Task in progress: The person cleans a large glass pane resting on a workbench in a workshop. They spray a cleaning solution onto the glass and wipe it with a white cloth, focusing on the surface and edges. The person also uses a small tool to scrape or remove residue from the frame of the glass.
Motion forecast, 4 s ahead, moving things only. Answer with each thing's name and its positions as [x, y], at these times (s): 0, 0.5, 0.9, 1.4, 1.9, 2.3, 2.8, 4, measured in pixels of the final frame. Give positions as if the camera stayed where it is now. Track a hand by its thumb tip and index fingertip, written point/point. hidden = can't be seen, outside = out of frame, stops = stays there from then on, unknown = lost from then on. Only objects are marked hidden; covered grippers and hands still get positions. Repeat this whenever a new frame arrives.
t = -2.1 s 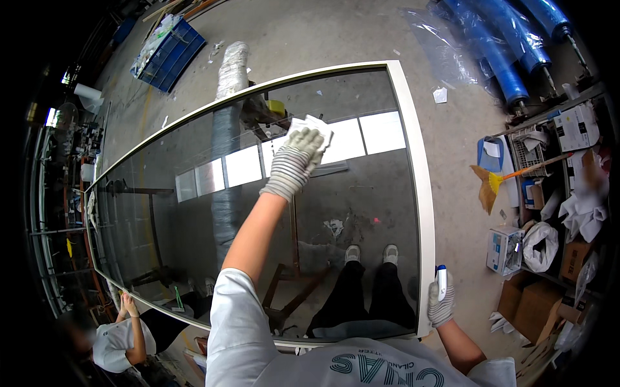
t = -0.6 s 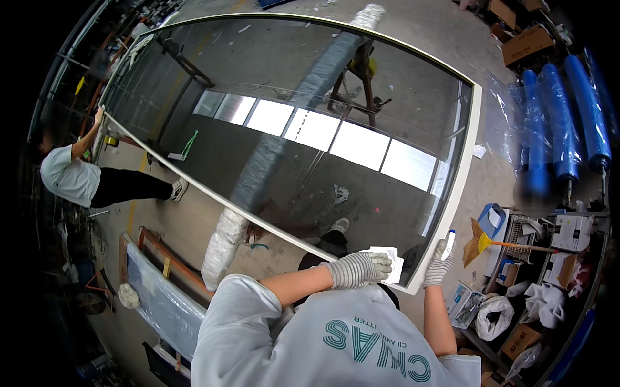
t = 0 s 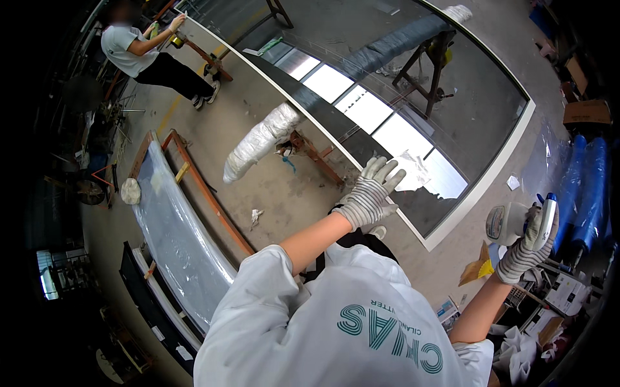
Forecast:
white spray bottle with blue nozzle: [515, 223] [436, 144] [449, 157] stops
metal scraper blade with green cord: [253, 52] [253, 52] [253, 52] [273, 68] [504, 274] [543, 234] [563, 146] [519, 56]
left hand: [394, 202]/[401, 169] [274, 96]/[270, 82] [282, 60]/[276, 54] [275, 67]/[279, 59] [501, 275]/[508, 270] [547, 230]/[554, 219] unknown
right hand: [537, 214]/[549, 203] [466, 148]/[491, 136] [452, 200]/[466, 190] [424, 221]/[424, 214] [511, 275]/[482, 274] [538, 230]/[531, 224] [554, 151]/[554, 158] [515, 49]/[513, 63]

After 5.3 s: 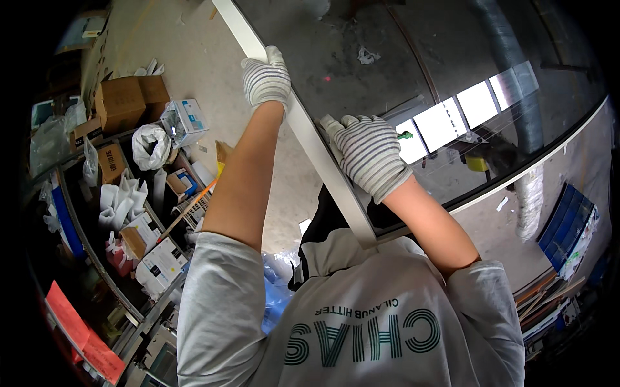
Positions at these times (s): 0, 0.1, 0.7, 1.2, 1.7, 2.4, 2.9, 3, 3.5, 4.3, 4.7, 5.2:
metal scraper blade with green cord: [336, 134] [339, 143] [378, 219] [379, 195] [325, 122] [367, 193] [350, 139] [325, 120] [349, 167] [379, 219] [383, 232] [371, 204]
left hand: [273, 49]/[255, 65] [273, 49]/[255, 64] [273, 46]/[253, 60] [273, 47]/[253, 61] [272, 46]/[252, 61] [271, 47]/[250, 61] [272, 46]/[252, 62] [273, 47]/[252, 61] [270, 46]/[251, 62] [265, 43]/[244, 60] [269, 42]/[248, 58] [288, 65]/[248, 62]
right hand: [342, 138]/[333, 120] [349, 148]/[340, 130] [383, 225]/[379, 213] [393, 201]/[383, 190] [349, 131]/[331, 118] [382, 199]/[363, 186] [370, 152]/[350, 135] [348, 135]/[331, 117] [367, 179]/[352, 163] [396, 219]/[376, 215] [399, 229]/[381, 227] [390, 207]/[371, 198]

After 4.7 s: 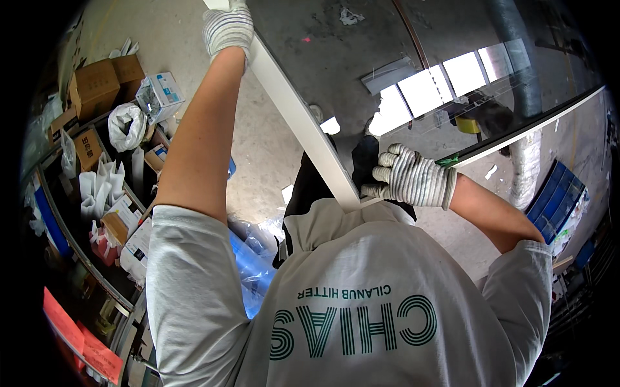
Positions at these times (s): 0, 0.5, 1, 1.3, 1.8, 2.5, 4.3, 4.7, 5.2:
metal scraper blade with green cord: [368, 193] [353, 161] [369, 164] [374, 146] [373, 136] [389, 119] [394, 119] [389, 122] [391, 117]
left hand: outside/[215, 16] [256, 15]/[213, 17] [348, 187]/[338, 155] [350, 191]/[350, 174] [348, 172]/[351, 173] [330, 188]/[338, 175] unknown
right hand: [386, 190]/[366, 188] [375, 165]/[353, 155] [386, 164]/[369, 154] [389, 150]/[377, 137] [390, 140]/[379, 126] [403, 129]/[396, 114] [404, 133]/[407, 116] [395, 134]/[405, 125] [399, 127]/[407, 128]

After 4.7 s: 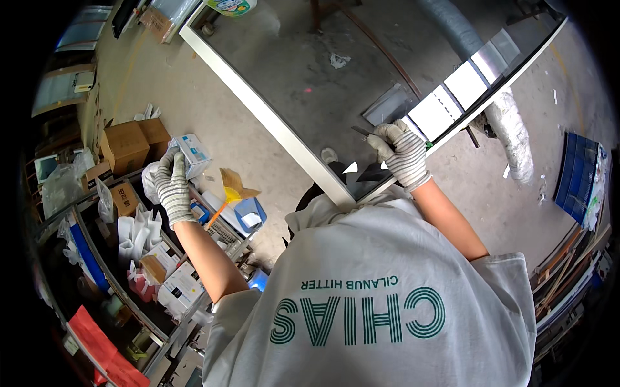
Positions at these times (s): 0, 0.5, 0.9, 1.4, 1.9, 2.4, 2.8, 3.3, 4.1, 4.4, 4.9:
metal scraper blade with green cord: [364, 134] [368, 131] [371, 127] [349, 138] [341, 167] [339, 160] [350, 162] [336, 161] [343, 169] [344, 176] [341, 169]
left hand: [181, 154]/[177, 147] [271, 114]/[275, 106] [336, 178]/[342, 179] [348, 199]/[350, 197] [345, 221]/[349, 208] [322, 216]/[328, 206] [309, 172]/[315, 159] [352, 204]/[356, 203] [323, 219]/[329, 212] [319, 216]/[327, 209] [318, 216]/[326, 208]
right hand: [371, 142]/[378, 133] [375, 136]/[383, 136] [378, 134]/[387, 134] [359, 139]/[363, 136] [349, 163]/[337, 157] [352, 170]/[339, 156] [358, 163]/[351, 156] [347, 162]/[338, 151] [356, 173]/[342, 163] [357, 177]/[347, 169] [352, 169]/[342, 163]

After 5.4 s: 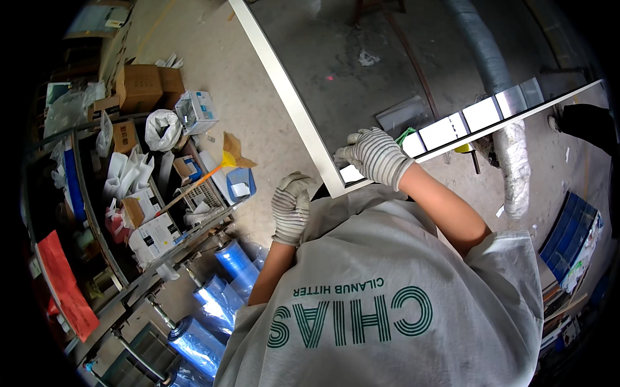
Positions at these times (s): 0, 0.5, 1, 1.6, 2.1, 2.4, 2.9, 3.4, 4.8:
metal scraper blade with green cord: [342, 158] [352, 132] [331, 136] [344, 155] [346, 166] [346, 165] [347, 164] [346, 167] [348, 172]
left hand: [303, 189]/[313, 183] [314, 134]/[321, 126] [324, 189]/[333, 187] [322, 196]/[328, 191] [318, 194]/[326, 189] [316, 195]/[322, 190] [316, 196]/[322, 190] [314, 194]/[323, 191] [334, 191]/[330, 170]
right hand: [351, 155]/[342, 152] [360, 136]/[350, 129] [347, 142]/[330, 134] [358, 161]/[344, 157] [361, 166]/[346, 163] [362, 163]/[345, 160] [362, 166]/[346, 163] [364, 171]/[348, 169] [361, 173]/[355, 173]

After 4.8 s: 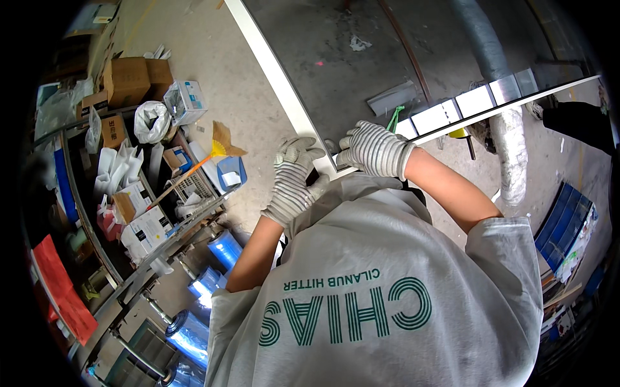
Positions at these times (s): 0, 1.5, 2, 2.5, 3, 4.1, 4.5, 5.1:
metal scraper blade with green cord: [340, 158] [339, 154] [338, 154] [352, 127] [340, 128] [332, 153] [332, 149] [349, 127]
left hand: [325, 177]/[321, 155] [301, 167]/[294, 154] [307, 167]/[303, 154] [315, 150]/[322, 143] [333, 177]/[338, 174] [310, 184]/[320, 177] [312, 192]/[321, 185] [305, 137]/[312, 125]
right hand: [353, 158]/[347, 159] [348, 151]/[349, 148] [347, 155]/[349, 152] [360, 123]/[360, 119] [347, 126]/[349, 120] [337, 145]/[334, 142] [335, 139]/[331, 138] [356, 128]/[353, 125]

